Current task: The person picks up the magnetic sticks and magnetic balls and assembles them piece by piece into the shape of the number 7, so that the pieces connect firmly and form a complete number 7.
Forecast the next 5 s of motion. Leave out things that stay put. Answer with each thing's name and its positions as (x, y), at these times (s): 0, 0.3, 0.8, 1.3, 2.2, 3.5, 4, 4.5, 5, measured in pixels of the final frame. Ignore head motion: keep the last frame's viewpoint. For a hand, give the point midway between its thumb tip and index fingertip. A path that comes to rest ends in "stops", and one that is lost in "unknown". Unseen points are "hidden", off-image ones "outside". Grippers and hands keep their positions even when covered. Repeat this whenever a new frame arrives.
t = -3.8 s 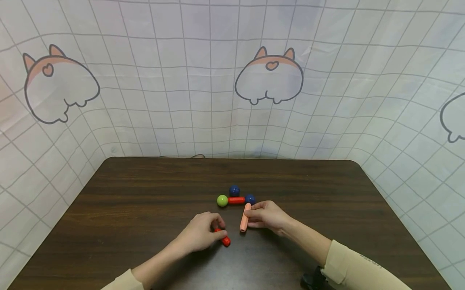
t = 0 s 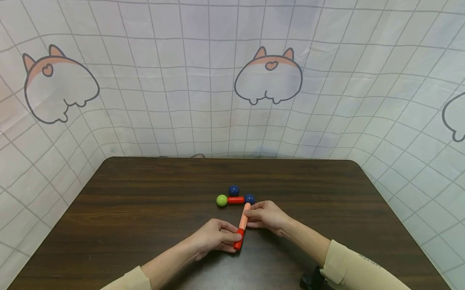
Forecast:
dark blue magnetic ball: (234, 191) (234, 191) (234, 191) (234, 191) (234, 191) (234, 189) (228, 187) (221, 185) (214, 189)
left hand: (241, 231) (240, 231) (232, 218) (225, 194) (228, 183) (235, 186) (231, 184) (224, 183) (218, 185)

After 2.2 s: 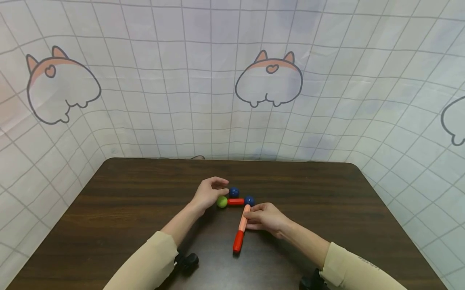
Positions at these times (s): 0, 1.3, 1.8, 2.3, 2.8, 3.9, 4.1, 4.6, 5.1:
short red magnetic stick: (238, 242) (238, 242) (238, 242) (238, 242) (238, 242) (237, 237) (237, 236) (237, 234) (237, 232)
dark blue magnetic ball: (234, 193) (234, 191) (228, 189) (221, 187) (214, 190) (214, 212) (215, 216) (218, 223) (219, 232)
left hand: (228, 185) (235, 188) (231, 186) (224, 184) (218, 187) (220, 208) (220, 212) (222, 219) (222, 229)

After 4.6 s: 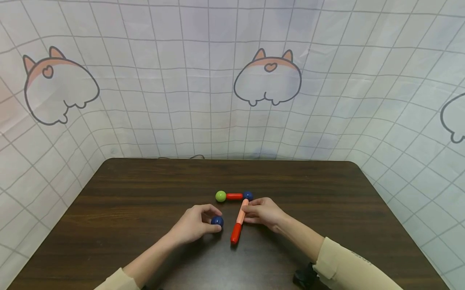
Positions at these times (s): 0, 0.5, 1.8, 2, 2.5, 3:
dark blue magnetic ball: (217, 222) (219, 232) (228, 246) stops
left hand: (222, 219) (222, 228) (230, 241) (231, 242) (233, 242) (234, 244)

